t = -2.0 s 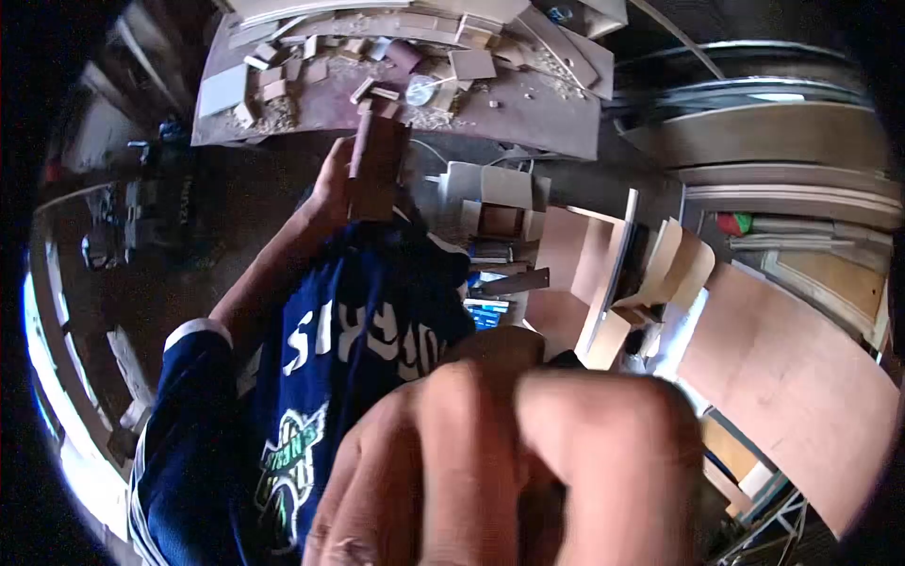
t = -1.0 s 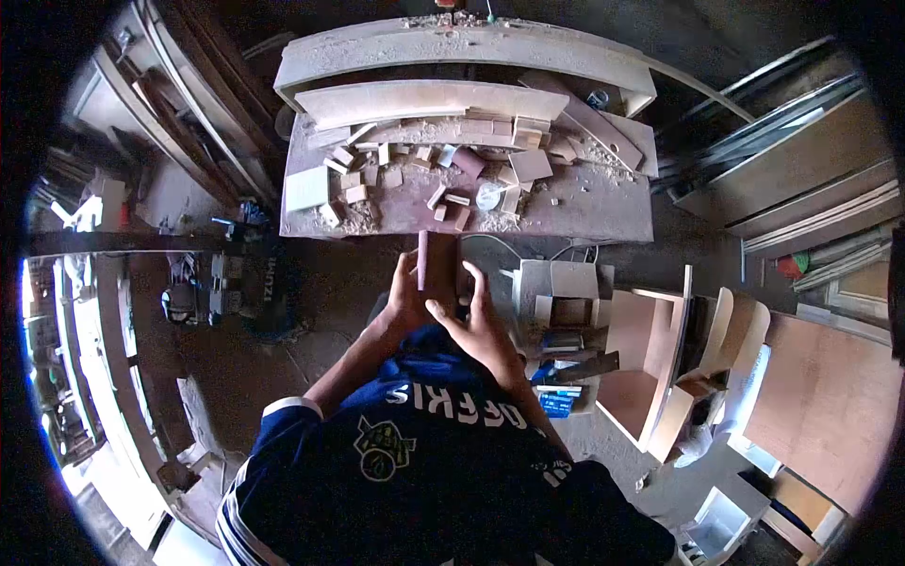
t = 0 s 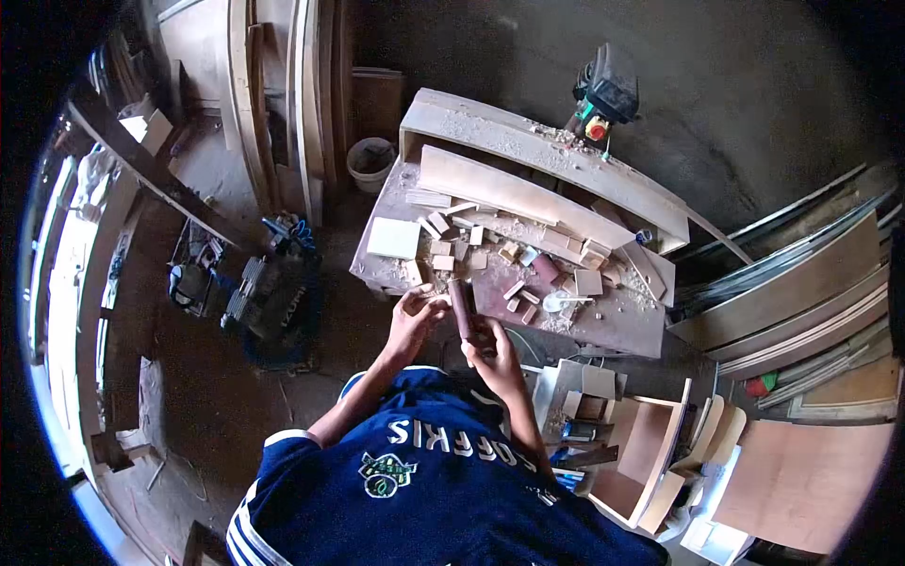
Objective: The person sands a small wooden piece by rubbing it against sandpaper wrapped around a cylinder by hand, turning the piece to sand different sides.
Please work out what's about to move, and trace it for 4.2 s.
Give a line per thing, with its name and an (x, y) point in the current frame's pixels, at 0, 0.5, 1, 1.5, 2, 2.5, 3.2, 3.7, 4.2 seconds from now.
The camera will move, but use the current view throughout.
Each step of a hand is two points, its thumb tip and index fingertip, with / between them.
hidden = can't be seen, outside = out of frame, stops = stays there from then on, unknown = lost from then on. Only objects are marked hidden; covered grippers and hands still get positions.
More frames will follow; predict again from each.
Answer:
maroon sandpaper-wrapped sanding block: (464, 310) (424, 344) (451, 351) (445, 366) (416, 352) (425, 346) (431, 353) (431, 353) (439, 361)
small pale wooden piece: (438, 300) (405, 332) (431, 337) (427, 349) (395, 350) (409, 343) (418, 346) (417, 346) (424, 351)
left hand: (434, 301)/(431, 287) (399, 335)/(398, 322) (422, 337)/(427, 328) (419, 348)/(421, 339) (391, 340)/(393, 335) (406, 336)/(413, 332) (412, 336)/(423, 336) (414, 338)/(418, 336) (419, 345)/(425, 345)
right hand: (467, 345)/(475, 322) (430, 377)/(439, 357) (448, 390)/(457, 371) (443, 405)/(453, 392) (425, 389)/(442, 361) (427, 385)/(449, 355) (436, 389)/(456, 363) (431, 397)/(443, 368) (438, 402)/(450, 374)

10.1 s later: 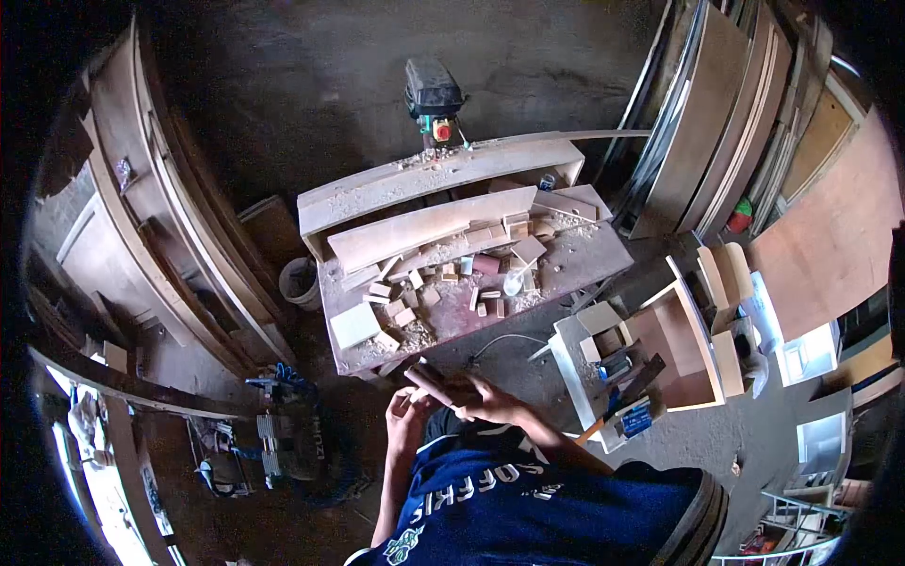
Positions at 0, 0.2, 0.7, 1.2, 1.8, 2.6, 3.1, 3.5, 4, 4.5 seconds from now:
maroon sandpaper-wrapped sanding block: (433, 386) (429, 383) (453, 382) (439, 388) (435, 381) (446, 377) (440, 380) (430, 378) (436, 377) (436, 387)
small pale wooden piece: (419, 393) (416, 393) (440, 388) (425, 394) (422, 390) (431, 387) (427, 386) (416, 388) (419, 389) (417, 397)
left hand: (421, 401)/(416, 391) (418, 397)/(415, 389) (444, 393)/(441, 385) (428, 398)/(426, 392) (420, 394)/(418, 388) (429, 393)/(429, 383) (428, 391)/(426, 382) (414, 393)/(414, 384) (422, 393)/(421, 385) (417, 404)/(417, 394)
right hand: (458, 415)/(457, 376) (455, 415)/(450, 376) (473, 415)/(473, 383) (462, 424)/(457, 398) (456, 412)/(464, 373) (466, 413)/(458, 390) (461, 410)/(463, 378) (449, 407)/(450, 393) stops

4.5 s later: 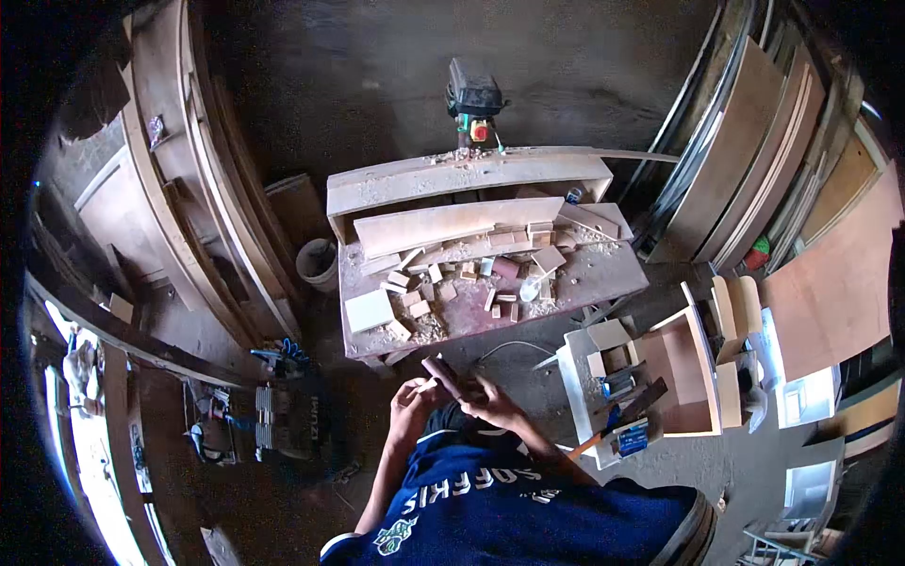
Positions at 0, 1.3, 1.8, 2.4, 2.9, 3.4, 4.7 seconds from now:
maroon sandpaper-wrapped sanding block: (445, 378) (450, 369) (463, 367) (463, 374) (526, 347) (589, 337) (607, 338)
small pale wooden piece: (427, 385) (431, 375) (442, 374) (442, 366) (511, 347) (570, 342) (597, 339)
left hand: (426, 392)/(427, 382) (430, 381)/(429, 371) (446, 384)/(437, 365) (445, 371)/(438, 359) (512, 350)/(507, 340) (573, 349)/(566, 340) (600, 344)/(595, 338)
right hand: (458, 406)/(464, 382) (468, 396)/(467, 378) (480, 393)/(474, 375) (475, 410)/(476, 381) (536, 382)/(538, 353) (596, 366)/(595, 347) (611, 365)/(615, 342)

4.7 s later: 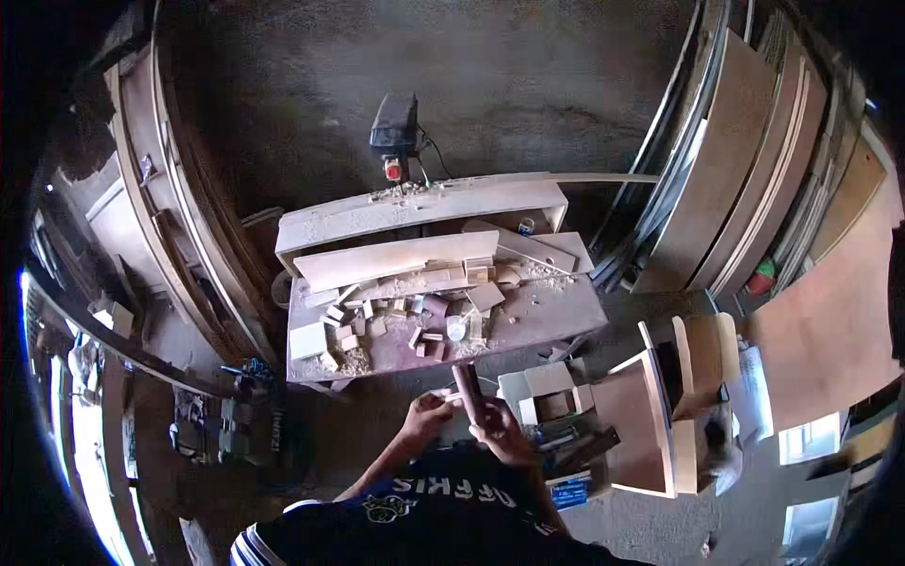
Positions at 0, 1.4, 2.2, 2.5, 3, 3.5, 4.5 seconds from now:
maroon sandpaper-wrapped sanding block: (471, 396) (395, 410) (306, 469) (296, 479) (295, 485) (289, 481) (289, 492)
small pale wooden piece: (452, 398) (382, 417) (298, 469) (286, 478) (283, 478) (278, 480) (271, 485)
left hand: (452, 404)/(453, 396) (384, 422)/(384, 411) (297, 473)/(299, 461) (286, 482)/(287, 471) (282, 484)/(285, 473) (279, 488)/(275, 470) (285, 502)/(272, 472)
right hand: (472, 426)/(482, 402) (401, 445)/(407, 416) (312, 499)/(317, 475) (302, 513)/(308, 489) (299, 514)/(305, 489) (297, 510)/(302, 488) (297, 518)/(301, 496)

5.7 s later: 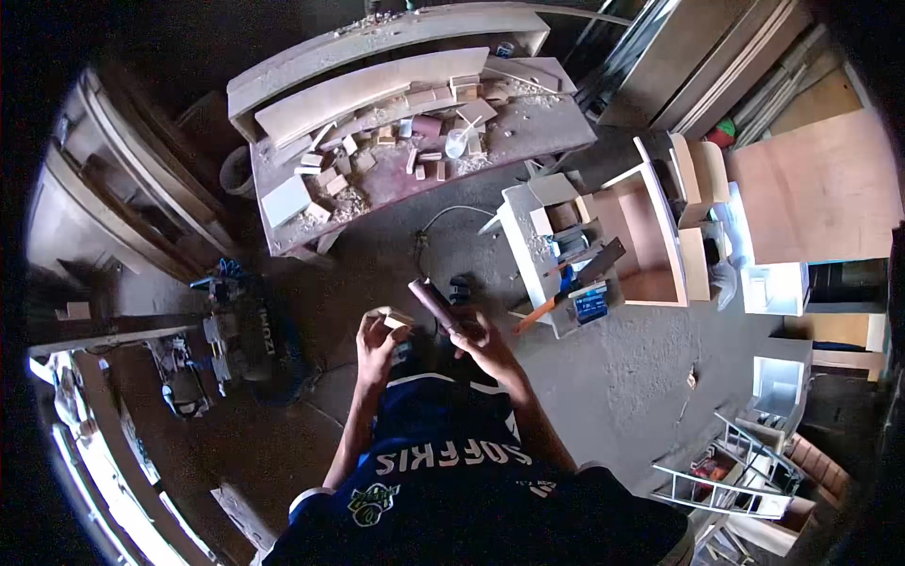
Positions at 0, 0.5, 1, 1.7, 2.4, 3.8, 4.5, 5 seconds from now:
maroon sandpaper-wrapped sanding block: (436, 307) (487, 249) (510, 217) (523, 200) (516, 195) (343, 232) (261, 279) (257, 302)
small pale wooden piece: (397, 321) (451, 243) hidden hidden hidden hidden hidden hidden
left hand: (403, 331)/(392, 313) (442, 244)/(452, 239) (466, 213)/(484, 213) (498, 179)/(515, 189) (478, 202)/(500, 202) (313, 256)/(337, 244) (261, 293)/(280, 278) (262, 306)/(281, 295)
right hand: (454, 336)/(457, 318) (501, 286)/(503, 251) (528, 248)/(527, 214) (547, 228)/(540, 200) (532, 223)/(531, 195) (364, 262)/(359, 227) (284, 304)/(277, 271) (281, 329)/(272, 293)

